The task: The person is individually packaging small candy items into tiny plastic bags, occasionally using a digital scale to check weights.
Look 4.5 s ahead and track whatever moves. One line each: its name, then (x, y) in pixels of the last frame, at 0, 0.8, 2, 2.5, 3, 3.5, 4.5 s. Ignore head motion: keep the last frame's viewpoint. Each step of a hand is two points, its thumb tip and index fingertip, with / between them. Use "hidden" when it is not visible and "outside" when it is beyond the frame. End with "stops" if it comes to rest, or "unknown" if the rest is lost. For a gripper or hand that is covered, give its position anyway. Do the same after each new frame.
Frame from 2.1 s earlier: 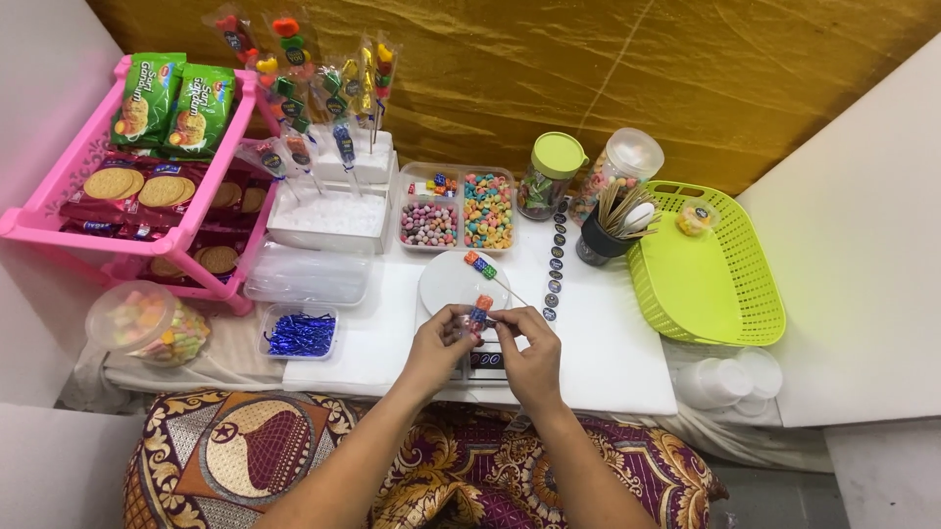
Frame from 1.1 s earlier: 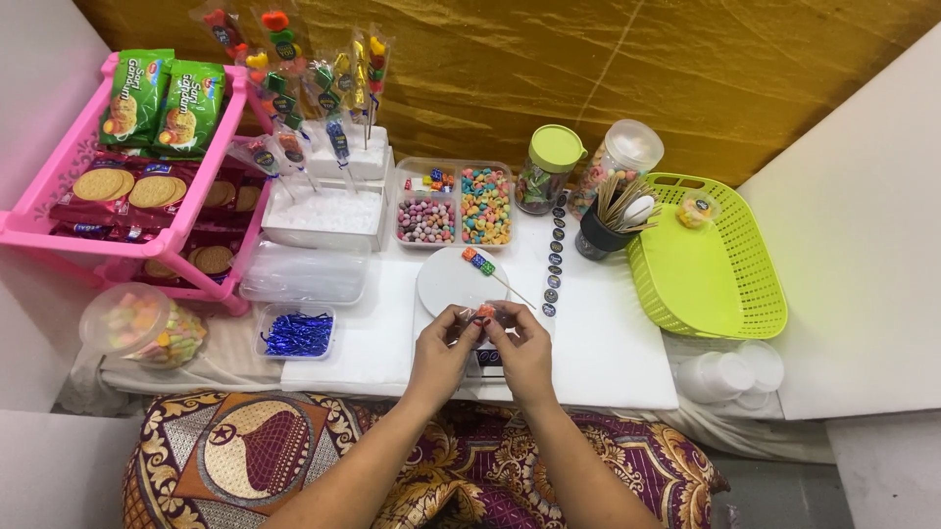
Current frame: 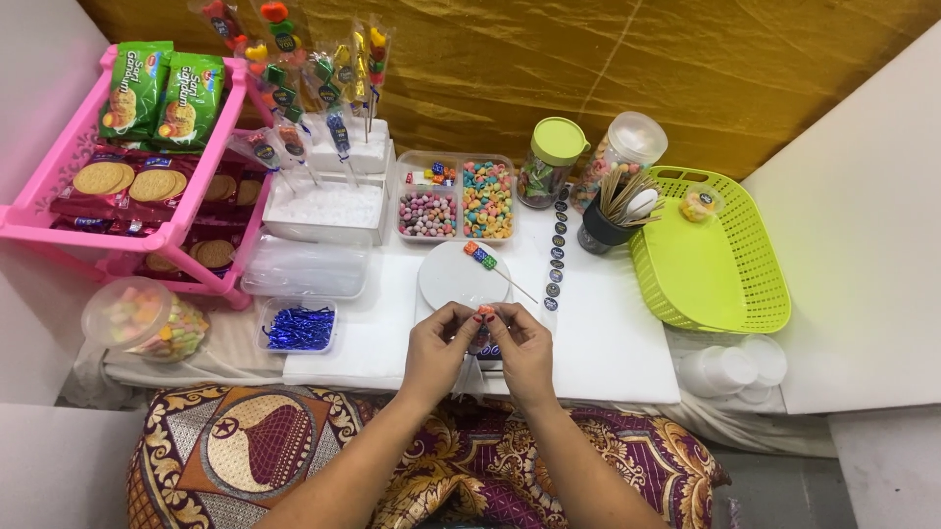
wrapped candy skewer with round label: (484, 319) (483, 318) (471, 279) (453, 275) (361, 194) (336, 157) (352, 155)
left hand: (480, 316)/(481, 327) (478, 316)/(484, 317) (475, 328)/(472, 310) (463, 320)/(457, 296) (373, 228)/(369, 211) (346, 184)/(342, 168) (353, 188)/(355, 174)
right hand: (485, 314)/(481, 308) (484, 312)/(480, 309) (478, 325)/(483, 304) (469, 336)/(471, 305) (475, 327)/(469, 305) (474, 317)/(464, 306) (469, 316)/(460, 304)

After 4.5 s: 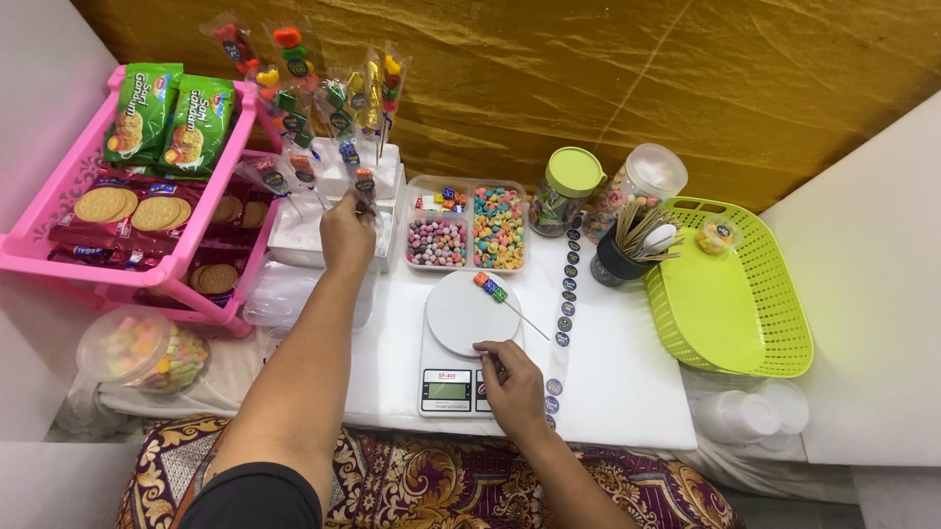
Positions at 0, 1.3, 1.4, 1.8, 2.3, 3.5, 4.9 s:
small clear plastic bag: hidden hidden hidden (286, 289) (296, 273) (447, 334) (407, 329)
left hand: (365, 219)/(367, 205) (348, 238)/(337, 226) (344, 268)/(333, 259) (330, 294)/(328, 289) (304, 277)/(313, 276) (444, 364)/(422, 311) (402, 339)/(397, 335)
right hand: (485, 361)/(475, 347) (485, 359)/(473, 351) (485, 360)/(473, 352) (485, 362)/(473, 353) (485, 364)/(473, 356) (511, 354)/(508, 342) (556, 340)/(551, 337)

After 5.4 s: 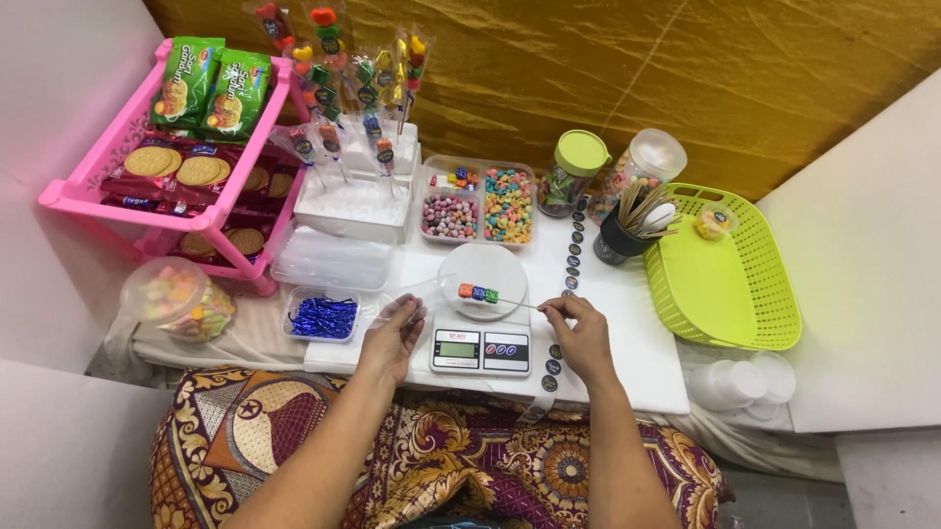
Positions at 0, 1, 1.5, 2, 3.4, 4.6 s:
orange, blue and green candy skewer: (482, 294) (447, 309) (433, 314) (456, 321) (454, 315) (458, 313)
small clear plastic bag: (418, 292) (446, 308) (449, 312) (462, 325) (459, 318) (463, 317)
left hand: (415, 301)/(409, 299) (455, 316)/(445, 304) (464, 325)/(450, 318) (487, 343)/(474, 334) (478, 331)/(469, 330) (482, 328)/(476, 328)
right hand: (545, 308)/(540, 309) (514, 316)/(512, 319) (500, 321)/(498, 323) (505, 316)/(504, 301) (491, 330)/(481, 325) (524, 315)/(522, 294)

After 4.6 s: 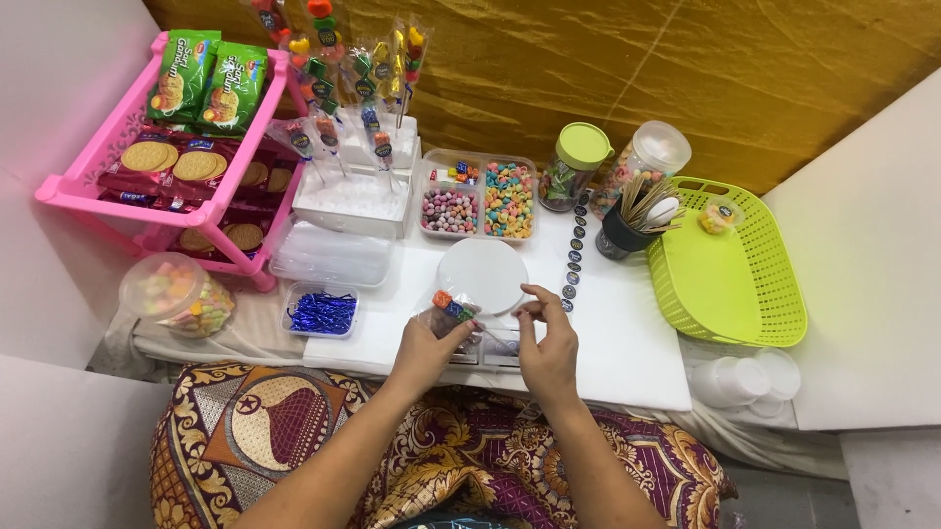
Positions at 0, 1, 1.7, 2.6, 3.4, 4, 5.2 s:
left hand: (480, 325)/(474, 324) (475, 317)/(468, 315) (467, 319)/(457, 311) (472, 324)/(461, 310) (472, 329)/(466, 324) (469, 328)/(457, 326) (407, 293)/(422, 305)
right hand: (522, 312)/(520, 291) (486, 325)/(479, 319) (481, 327)/(473, 320) (479, 336)/(472, 327) (487, 327)/(483, 320) (467, 341)/(470, 319) (492, 320)/(486, 318)

